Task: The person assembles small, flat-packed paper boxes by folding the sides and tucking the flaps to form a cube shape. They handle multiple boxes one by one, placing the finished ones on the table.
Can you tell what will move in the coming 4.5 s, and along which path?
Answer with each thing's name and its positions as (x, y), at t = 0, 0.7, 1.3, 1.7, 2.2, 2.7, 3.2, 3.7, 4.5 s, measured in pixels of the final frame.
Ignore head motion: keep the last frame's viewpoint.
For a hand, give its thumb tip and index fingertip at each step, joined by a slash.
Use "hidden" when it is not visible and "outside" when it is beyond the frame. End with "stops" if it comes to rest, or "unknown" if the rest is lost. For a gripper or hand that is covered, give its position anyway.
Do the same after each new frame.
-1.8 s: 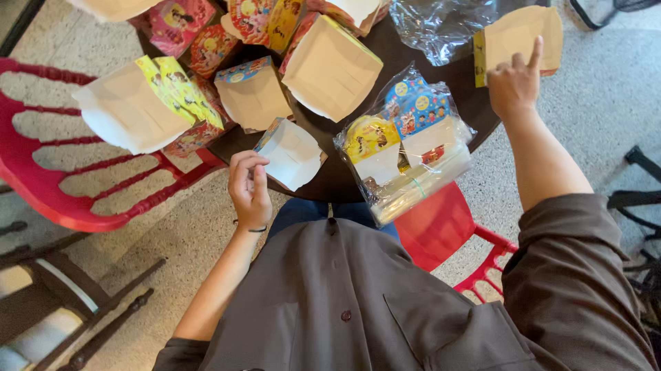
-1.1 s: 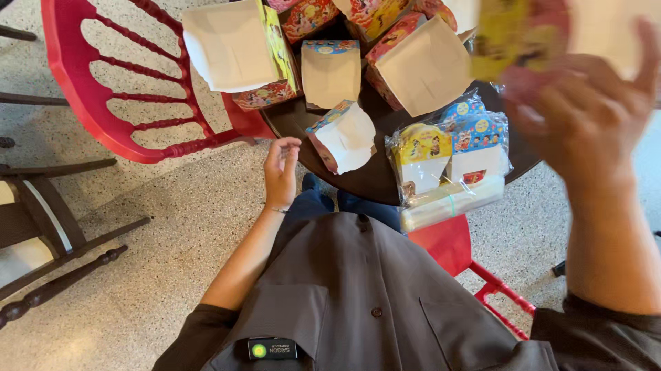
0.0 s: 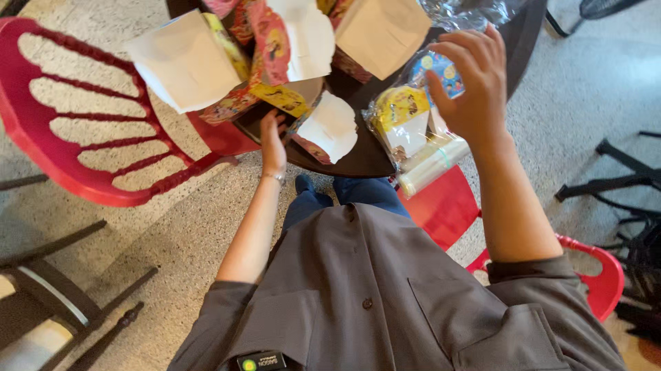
clear plastic packet of box supplies: (421, 124) (434, 121) (470, 144) (459, 136) (493, 101) outside outside outside outside
small red sticker pack: hidden (454, 130) (480, 135) (474, 120) (514, 72) hidden hidden hidden hidden
left hand: (272, 118)/(278, 109) (419, 150)/(419, 111) (417, 151)/(387, 137) (414, 127)/(401, 127) (417, 122)/(422, 104) outside outside (648, 34)/(644, 27) outside
right hand: (434, 80)/(441, 60) (457, 121)/(480, 112) (492, 130)/(486, 123) (466, 136)/(475, 118) (538, 57)/(506, 42) (585, 6)/outside outside (593, 18)/outside (651, 39)/(620, 4)

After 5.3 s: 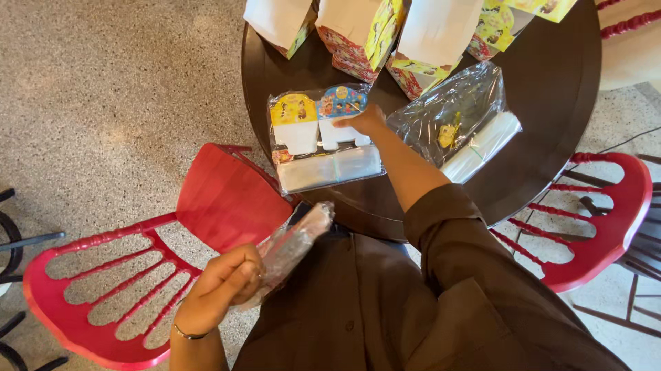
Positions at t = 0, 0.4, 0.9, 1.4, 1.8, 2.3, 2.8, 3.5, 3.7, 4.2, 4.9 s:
clear plastic packet of box supplies: (284, 253) (240, 250) (335, 189) (354, 200) (350, 171) (384, 183) (381, 176) (364, 170) (359, 178) (355, 145) (369, 129)
clear plastic packet of box supplies: (323, 137) (354, 156) (545, 147) (590, 125) stops
stack of flat blue and yellow box blanks: hidden hidden hidden hidden hidden hidden hidden (389, 167) (449, 176) (547, 147) (504, 127)
left hand: (249, 266)/(251, 282) (187, 276)/(189, 290) (319, 133)/(320, 148) (391, 129)/(392, 139) (324, 172)/(318, 169) (392, 182)/(392, 170) (375, 153)/(363, 137) (317, 181)/(312, 185) (322, 201)/(317, 189) (313, 163)/(302, 158) (444, 200)/(438, 192)
right hand: (334, 122)/(345, 103) (391, 179)/(416, 142) (548, 177)/(538, 170) (381, 171)/(388, 182) (388, 162)/(392, 183) (431, 175)/(435, 185) (395, 168)/(424, 138) (425, 176)/(432, 159) (498, 176)/(508, 156) (614, 186)/(595, 171) (529, 157)/(526, 152)

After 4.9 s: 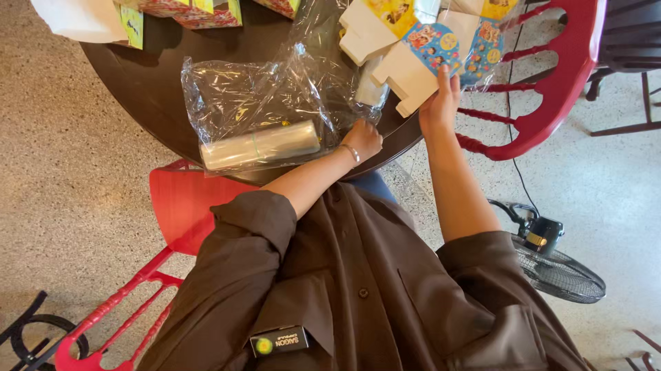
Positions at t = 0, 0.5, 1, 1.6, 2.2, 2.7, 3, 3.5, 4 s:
clear plastic packet of box supplies: (258, 115) (258, 115) (240, 129) (244, 110) (588, 24) (482, 34) (485, 42) stops
stack of flat blue and yellow box blanks: (405, 46) (386, 59) (386, 59) (386, 59) (380, 59) (381, 65) (356, 68) (295, 87) (338, 116)
small red sticker pack: (360, 147) (360, 143) (324, 108) (218, 130) hidden hidden hidden hidden hidden
left hand: (381, 147)/(373, 141) (363, 158)/(359, 134) (301, 110)/(299, 118) (283, 185)/(291, 181) (365, 93)/(421, 37) (376, 98)/(400, 53) (349, 88)/(347, 48) (271, 92)/(275, 78) (271, 102)/(298, 94)
right hand: (446, 69)/(443, 62) (370, 152)/(369, 123) (333, 113)/(328, 98) (327, 130)/(328, 124) outside/(645, 41) (459, 74)/(467, 64) (483, 117)/(491, 109) (356, 93)/(337, 93) (362, 109)/(348, 101)

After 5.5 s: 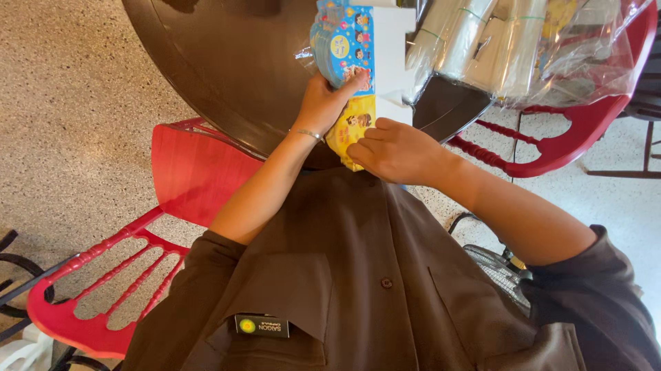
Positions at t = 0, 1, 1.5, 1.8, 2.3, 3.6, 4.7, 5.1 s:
clear plastic bag with a roll of sleeves and gold ties: (426, 52) (426, 52) (426, 52) (426, 52) (426, 52) (426, 52) (436, 18) (527, 20)
stack of flat blue and yellow box blanks: (362, 82) (331, 74) (334, 73) (320, 72) (306, 91) (210, 133) (282, 114) (286, 108)
thin rubber band: hidden (384, 149) (365, 136) hidden hidden hidden hidden (407, 81)
left hand: (361, 74)/(358, 66) (298, 68)/(322, 59) (297, 76)/(329, 67) (288, 72)/(319, 64) (280, 98)/(294, 88) (204, 142)/(205, 129) (271, 109)/(276, 108) (283, 110)/(277, 103)
right hand: (358, 161)/(357, 154) (382, 142)/(404, 121) (355, 152)/(353, 149) (472, 133)/(455, 143) (441, 87)/(433, 82) (302, 109)/(287, 56) (385, 82)/(414, 68) (460, 79)/(479, 61)

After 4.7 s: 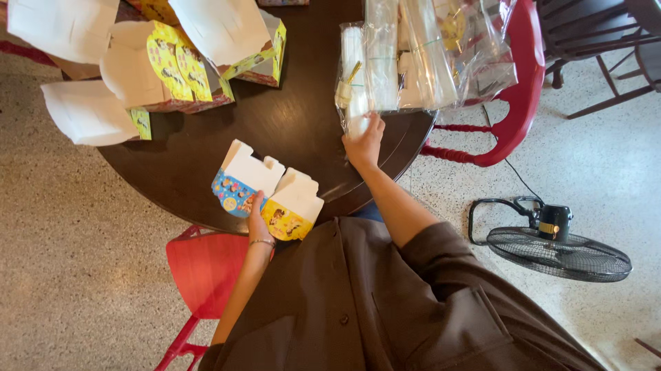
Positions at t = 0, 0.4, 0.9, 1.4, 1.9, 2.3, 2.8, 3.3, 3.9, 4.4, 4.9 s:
clear plastic bag with a roll of sleeves and gold ties: (356, 82) (419, 71) (318, 148) stops
stack of flat blue and yellow box blanks: (268, 193) (275, 184) (269, 181) (266, 197) (262, 206) (268, 199) (249, 208) (213, 265) (173, 311) (206, 231) (206, 225)
left hand: (258, 192)/(264, 188) (268, 189)/(263, 183) (289, 167)/(268, 172) (271, 172)/(271, 179) (275, 178)/(275, 174) (320, 198)/(298, 185) (309, 185)/(287, 181) (283, 206)/(273, 188) (258, 231)/(237, 212) (242, 216)/(226, 209) (266, 201)/(228, 190)
right hand: (345, 133)/(364, 114) (399, 117)/(412, 93) (387, 120)/(400, 96) (319, 170)/(327, 152) (320, 180)/(315, 165) (308, 186)/(300, 176) (301, 174)/(299, 171) (281, 197)/(290, 197) (345, 105)/(329, 134) (363, 80)/(368, 80) (330, 178)/(330, 172)

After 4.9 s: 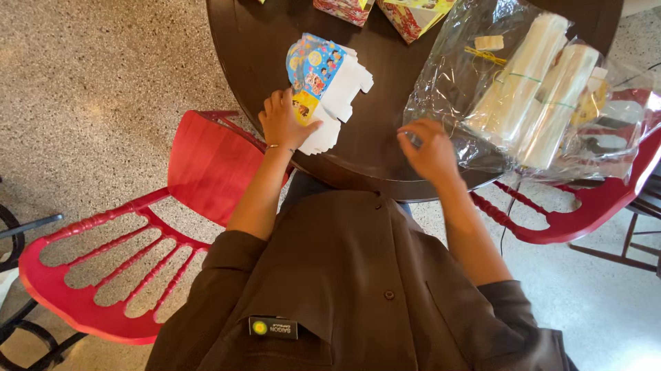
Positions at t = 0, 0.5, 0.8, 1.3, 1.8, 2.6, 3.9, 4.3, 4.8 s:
single blue and yellow folding paper box: hidden hidden (306, 93) (359, 100) (366, 131) (363, 174) (376, 162) stops
left hand: (317, 127)/(288, 94) (301, 125)/(280, 97) (284, 104)/(278, 105) (335, 123)/(308, 92) (362, 142)/(359, 111) (330, 179)/(331, 173) (356, 177)/(358, 167) (362, 147)/(365, 139) (344, 171)/(336, 134)
right hand: (403, 139)/(405, 133) (381, 144)/(381, 139) (374, 139)/(370, 137) (362, 141)/(363, 134) (399, 145)/(401, 142) (410, 201)/(407, 175) (409, 163)/(399, 158) (387, 147)/(389, 140) (407, 177)/(407, 172)

